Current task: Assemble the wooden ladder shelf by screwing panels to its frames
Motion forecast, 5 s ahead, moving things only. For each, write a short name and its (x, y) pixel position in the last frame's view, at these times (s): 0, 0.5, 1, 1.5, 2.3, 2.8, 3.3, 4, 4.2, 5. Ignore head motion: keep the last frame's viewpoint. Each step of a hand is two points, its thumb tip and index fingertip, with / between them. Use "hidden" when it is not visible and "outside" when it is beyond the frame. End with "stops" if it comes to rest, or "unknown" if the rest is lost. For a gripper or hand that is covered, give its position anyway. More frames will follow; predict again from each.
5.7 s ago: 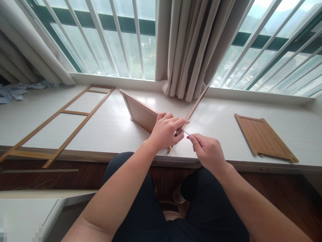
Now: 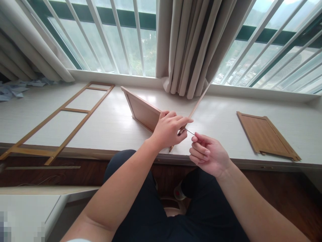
right hand: (195, 134)/(195, 141) (196, 136)/(194, 143) (195, 136)/(198, 145) (194, 136)/(195, 142) (193, 132)/(188, 145) (194, 132)/(191, 143) (194, 133)/(195, 141) (197, 133)/(195, 146) (194, 137)/(193, 145) (195, 137)/(195, 140)

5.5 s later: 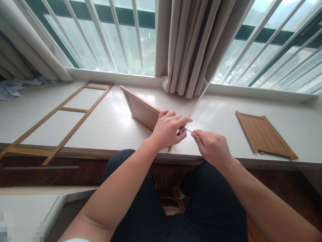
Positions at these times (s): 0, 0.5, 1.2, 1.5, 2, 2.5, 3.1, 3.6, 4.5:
right hand: (193, 135)/(194, 139) (193, 134)/(191, 141) (191, 133)/(189, 144) (191, 132)/(188, 145) (192, 131)/(190, 145) (193, 132)/(192, 143) (193, 134)/(196, 141) (193, 132)/(198, 140) (197, 133)/(210, 145)

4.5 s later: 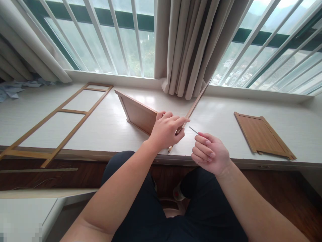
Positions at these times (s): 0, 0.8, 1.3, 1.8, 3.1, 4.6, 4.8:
right hand: (197, 134)/(209, 147) (193, 135)/(197, 144) (193, 136)/(197, 143) (193, 135)/(195, 140) (190, 132)/(190, 132) (194, 133)/(189, 139) (193, 133)/(192, 142)

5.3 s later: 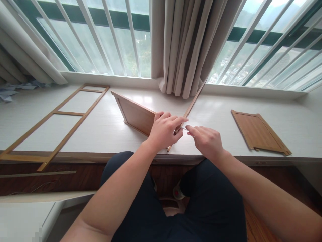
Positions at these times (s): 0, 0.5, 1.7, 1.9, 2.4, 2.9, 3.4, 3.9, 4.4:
metal hex key: (185, 129) (186, 130) (186, 129) (185, 129) (187, 131) (192, 138) (194, 134) stops
wooden shelf panel: (139, 117) (139, 117) (139, 117) (139, 116) (140, 115) (140, 114) (143, 114) (146, 119) (148, 118)
left hand: (181, 128)/(186, 123) (181, 129)/(187, 123) (176, 123)/(183, 121) (176, 124)/(183, 121) (176, 123)/(183, 120) (172, 124)/(181, 121) (176, 123)/(184, 120) (169, 118)/(169, 120) (171, 117)/(171, 119)
right hand: (189, 132)/(187, 128) (188, 133)/(186, 127) (191, 132)/(187, 134) (191, 132)/(188, 136) (192, 133)/(190, 140) (194, 137)/(194, 142) (193, 135)/(194, 131) (177, 146)/(179, 140) (176, 145)/(179, 139)

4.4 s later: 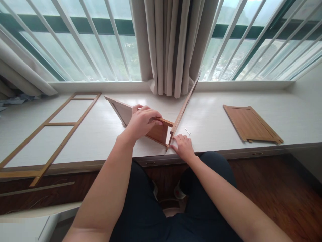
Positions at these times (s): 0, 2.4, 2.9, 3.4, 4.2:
wooden shelf panel: (139, 122) (146, 130) stops
left hand: (159, 119)/(160, 121) outside outside outside (172, 186)/(172, 189)

